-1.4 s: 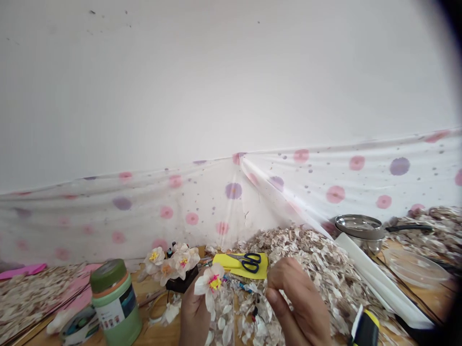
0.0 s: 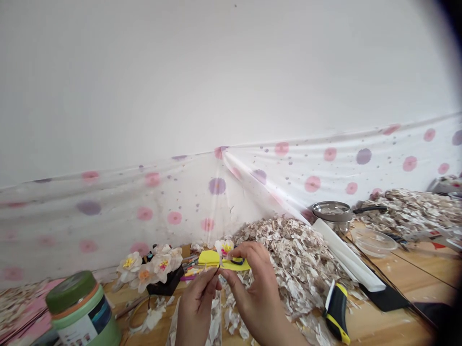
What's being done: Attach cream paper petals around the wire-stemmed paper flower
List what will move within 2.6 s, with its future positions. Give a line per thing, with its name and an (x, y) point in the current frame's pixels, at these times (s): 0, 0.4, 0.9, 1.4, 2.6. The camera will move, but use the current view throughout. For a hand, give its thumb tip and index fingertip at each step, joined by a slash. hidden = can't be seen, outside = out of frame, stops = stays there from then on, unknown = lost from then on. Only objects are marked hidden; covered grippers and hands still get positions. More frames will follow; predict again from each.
right hand: (230, 268)/(231, 263) (231, 268)/(231, 267) (232, 266)/(234, 260) (231, 267)/(236, 261) (231, 272)/(227, 278)

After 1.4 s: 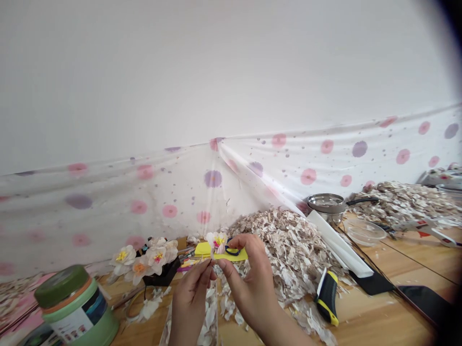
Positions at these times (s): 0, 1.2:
right hand: (225, 259)/(230, 253) (226, 263)/(222, 270)

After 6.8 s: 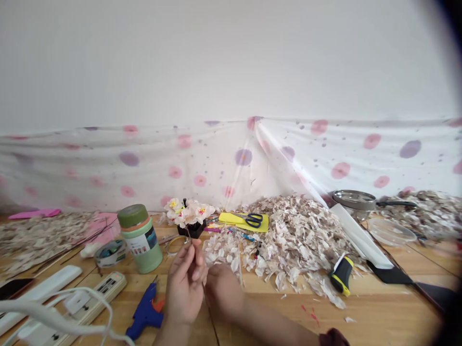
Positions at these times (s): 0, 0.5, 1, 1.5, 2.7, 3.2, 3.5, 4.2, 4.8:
wire-stemmed cream paper flower: (186, 221) (185, 224) (180, 226) (176, 225) (172, 226) (174, 226) (173, 227) (190, 229) (206, 228)
cream paper petal: hidden hidden hidden hidden hidden hidden hidden (206, 246) (212, 231)
left hand: (197, 249)/(199, 245) (199, 251)/(200, 248) (195, 250)/(196, 248) (187, 252)/(190, 247) (185, 251)/(187, 247) (186, 250)/(189, 247) (186, 249)/(188, 247) (202, 248)/(206, 253) (212, 253)/(218, 258)

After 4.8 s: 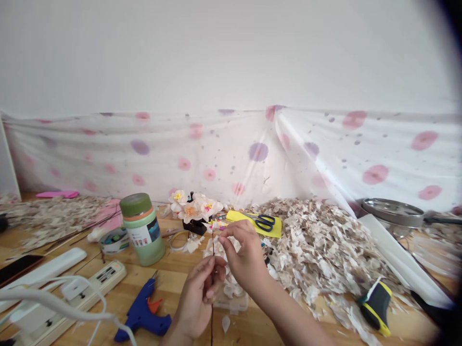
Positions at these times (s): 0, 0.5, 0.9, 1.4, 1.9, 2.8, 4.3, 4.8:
wire-stemmed cream paper flower: (212, 227) (214, 227) (215, 227) (217, 228) (219, 229) (221, 230) (211, 225) (210, 224)
left hand: (217, 258)/(223, 264) (217, 257)/(223, 262) (218, 257)/(224, 260) (220, 261)/(224, 271) (222, 264)/(228, 273) (223, 265)/(230, 275) (216, 260)/(219, 263) (212, 256)/(218, 262)
right hand: (223, 237)/(220, 241) (235, 230)/(231, 235) (230, 234)/(226, 238) (226, 236)/(220, 238) (229, 231)/(224, 234) (225, 232)/(225, 236) (252, 231)/(245, 239) (245, 224)/(235, 226)

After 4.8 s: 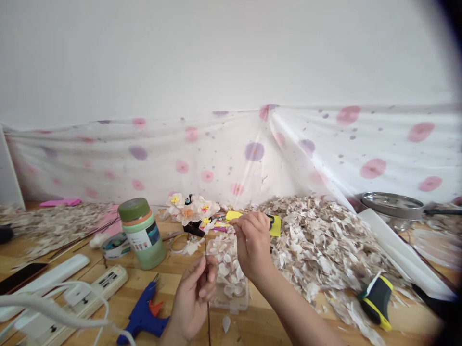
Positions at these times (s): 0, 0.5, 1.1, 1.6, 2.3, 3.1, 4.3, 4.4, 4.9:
wire-stemmed cream paper flower: (206, 226) (192, 221) (180, 221) (180, 221) (198, 229) (202, 228) (211, 227) (212, 227) (216, 228)
cream paper petal: hidden hidden hidden hidden (214, 251) (210, 256) (217, 233) stops
left hand: (208, 258)/(215, 262) (196, 254)/(198, 255) (184, 253)/(187, 250) (186, 252)/(187, 251) (203, 253)/(204, 255) (211, 256)/(210, 261) (215, 256)/(217, 254) (216, 256)/(217, 255) (219, 259)/(220, 258)
right hand: (239, 224)/(229, 227) (233, 233)/(232, 240) (230, 271)/(221, 267) (227, 269)/(224, 271) (218, 259)/(219, 264) (212, 254)/(213, 261) (222, 235)/(222, 236) stops

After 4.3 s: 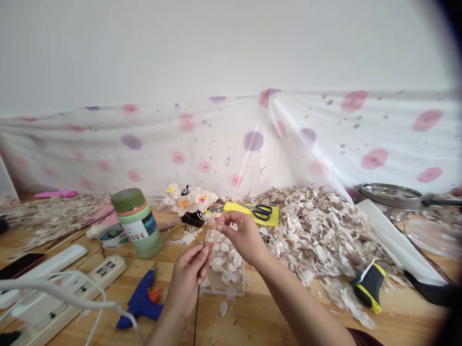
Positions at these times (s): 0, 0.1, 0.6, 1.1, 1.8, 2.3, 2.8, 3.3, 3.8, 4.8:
left hand: (212, 246)/(214, 244) (212, 246)/(214, 244) (215, 249)/(217, 247) (218, 251)/(220, 250) (219, 253)/(225, 253) (213, 249)/(217, 248) (215, 250)/(217, 248) (217, 251)/(220, 250) (216, 251)/(219, 254) (218, 254)/(217, 248)
right hand: (218, 225)/(218, 226) (218, 225)/(218, 226) (218, 227)/(217, 225) (221, 224)/(220, 223) (219, 224)/(222, 216) (220, 219)/(221, 213) (211, 231)/(211, 235) (214, 227)/(217, 241) (211, 228)/(210, 241) (214, 231)/(211, 239)

